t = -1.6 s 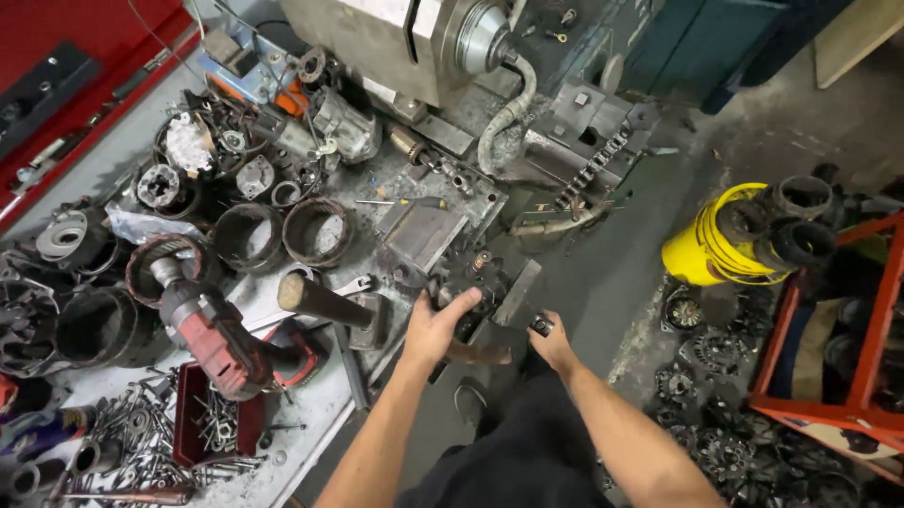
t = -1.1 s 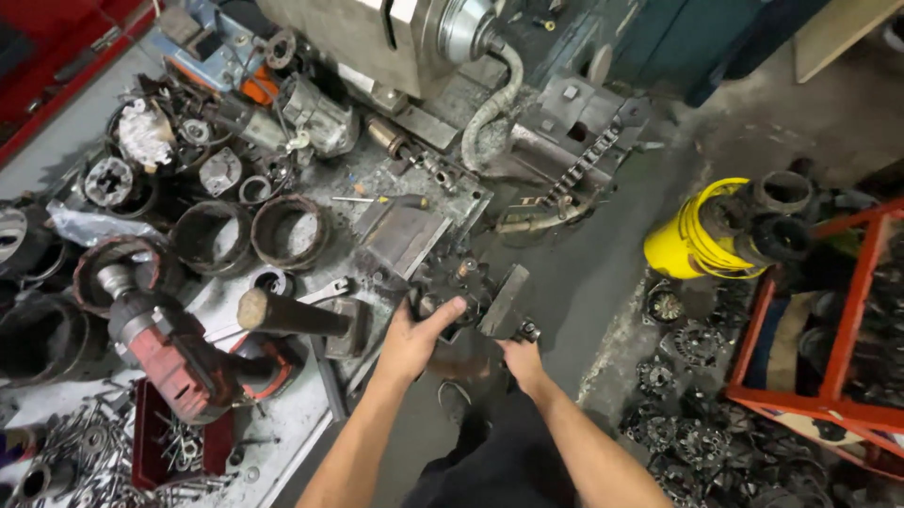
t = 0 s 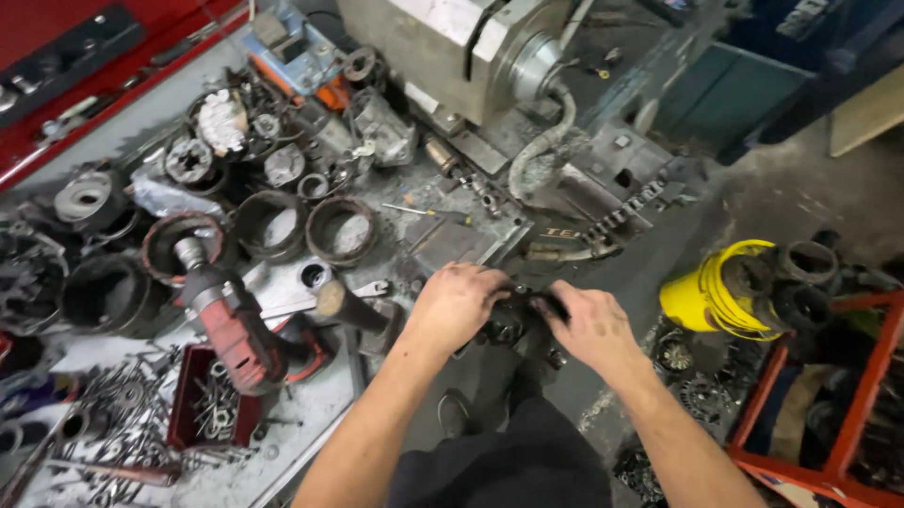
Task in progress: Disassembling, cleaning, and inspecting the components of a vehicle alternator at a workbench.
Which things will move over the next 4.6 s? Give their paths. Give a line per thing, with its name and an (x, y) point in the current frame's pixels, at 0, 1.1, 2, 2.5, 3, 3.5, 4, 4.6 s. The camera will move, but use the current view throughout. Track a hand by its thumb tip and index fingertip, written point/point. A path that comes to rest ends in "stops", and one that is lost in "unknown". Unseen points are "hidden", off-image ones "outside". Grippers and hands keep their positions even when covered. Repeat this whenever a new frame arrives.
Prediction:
brown sandpaper strip: (520, 292) (524, 305) (523, 293) (509, 274) (499, 277) (495, 289) (497, 284) (547, 328)
left hand: (510, 296)/(502, 291) (490, 289)/(500, 287) (499, 287)/(493, 276) (501, 283)/(497, 266) (523, 356)/(484, 258) (520, 354)/(472, 259) stops
right hand: (543, 312)/(553, 299) (544, 332)/(548, 302) (534, 305)/(541, 298) (509, 304)/(523, 279) (518, 306)/(482, 285) (518, 304)/(493, 285) (500, 282)/(532, 289) (502, 280)/(531, 286)

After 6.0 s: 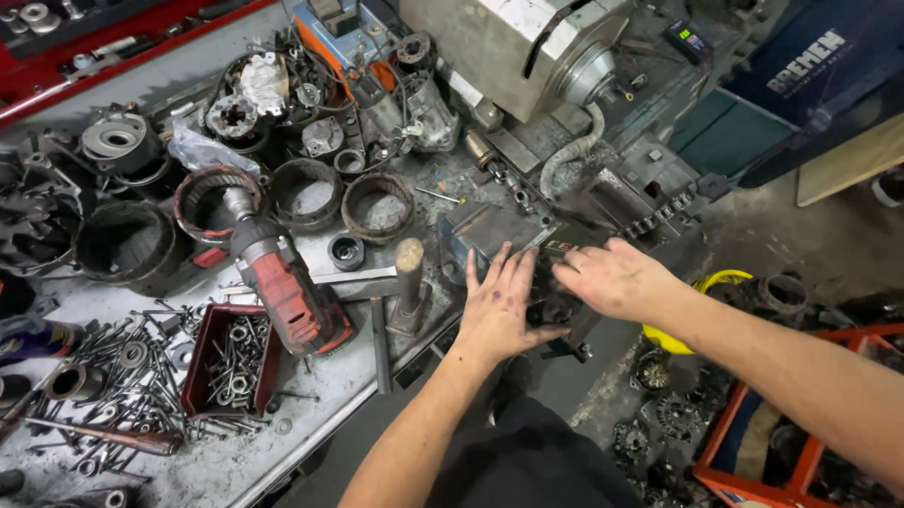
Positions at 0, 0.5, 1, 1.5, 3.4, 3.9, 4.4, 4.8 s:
brown sandpaper strip: (551, 268) (550, 266) (553, 271) (556, 271) (534, 405) (441, 423) (385, 434) outside
left hand: (563, 338)/(535, 250) (563, 338)/(535, 250) (565, 338)/(536, 250) (566, 339)/(537, 250) (523, 433)/(512, 379) outside outside outside
right hand: (567, 282)/(572, 274) (563, 282)/(570, 274) (555, 273)/(579, 277) (562, 275)/(589, 279) (565, 421)/(559, 409) unknown

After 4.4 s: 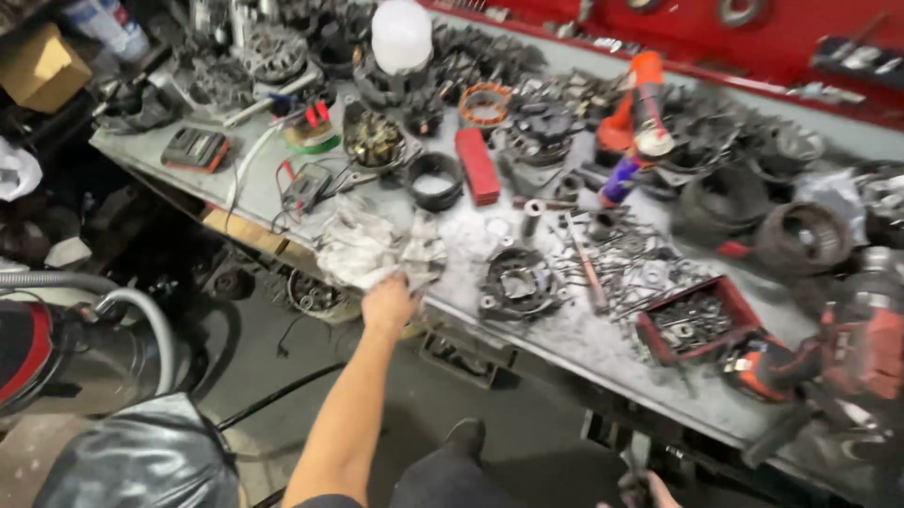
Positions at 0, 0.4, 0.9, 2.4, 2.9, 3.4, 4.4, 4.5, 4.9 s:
brown sandpaper strip: (637, 459) (492, 327) (519, 298) hidden (506, 289) (519, 294) (458, 342) hidden hidden
dirty white rag: (370, 246) (350, 254) (396, 283) (390, 284) (386, 283) (386, 272) (374, 283) (364, 292) (376, 290)
left hand: (418, 294)/(402, 288) (457, 316)/(456, 300) (424, 317)/(422, 325) (431, 335)/(430, 323) (425, 362)/(417, 333) (432, 330)/(398, 269) (409, 324)/(403, 316) (414, 314)/(408, 305) (423, 329)/(417, 331)
right hand: (611, 498)/(620, 473) (482, 313)/(479, 322) (502, 299)/(492, 318) (436, 351)/(426, 343) (471, 325)/(483, 310) (486, 327)/(497, 313) (446, 356)/(439, 338) (439, 382)/(414, 349) (430, 379)/(403, 355)

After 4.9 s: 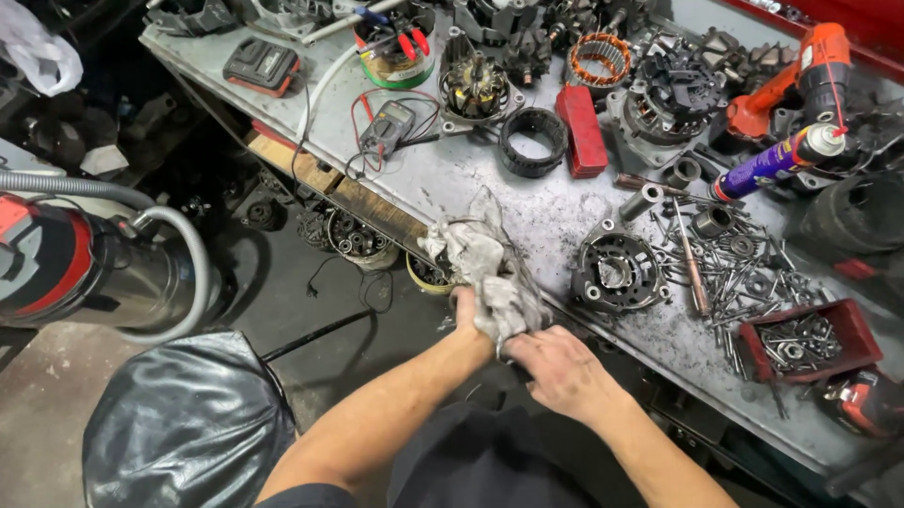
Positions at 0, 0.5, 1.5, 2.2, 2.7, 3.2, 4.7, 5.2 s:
brown sandpaper strip: hidden hidden (705, 498) outside outside outside outside outside
left hand: (488, 301)/(480, 301) (484, 297)/(477, 301) outside/(738, 504) outside outside outside outside outside
right hand: (534, 371)/(511, 344) (541, 349)/(526, 312) outside outside outside outside outside outside

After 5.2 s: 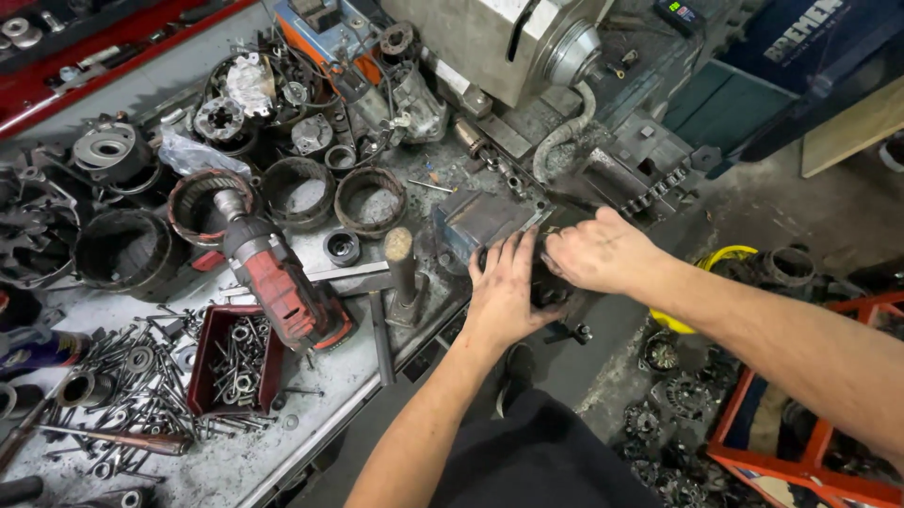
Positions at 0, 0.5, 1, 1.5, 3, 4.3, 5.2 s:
brown sandpaper strip: (544, 265) (545, 246) (544, 252) (596, 291) (566, 264) stops
left hand: (564, 313)/(533, 225) (559, 315)/(532, 223) (559, 313)/(531, 225) (595, 312)/(592, 286) (562, 262)/(551, 243) (553, 267)/(557, 253) (553, 264)/(555, 259)
right hand: (549, 257)/(567, 251) (549, 248)/(572, 251) (546, 254)/(568, 251) (544, 248)/(571, 263) (576, 277)/(573, 277) (577, 272)/(573, 252) (573, 267)/(558, 263)

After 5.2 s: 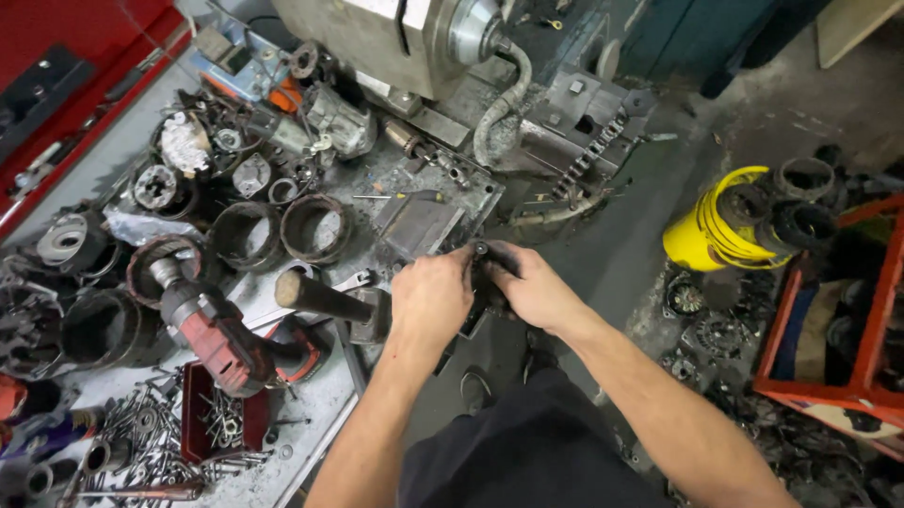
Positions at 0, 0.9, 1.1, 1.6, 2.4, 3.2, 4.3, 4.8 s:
left hand: (464, 266)/(474, 257) (464, 267)/(474, 262) (463, 273)/(475, 272) (460, 266)/(468, 265) (459, 266)/(469, 267) (462, 273)/(472, 268) (468, 300)/(478, 282) (465, 287)/(476, 254)
right hand: (488, 264)/(474, 262) (491, 272)/(476, 261) (488, 262)/(471, 253) (494, 268)/(484, 263) (499, 270)/(489, 266) (501, 276)/(488, 265) (479, 265)/(475, 237) (501, 291)/(499, 272)

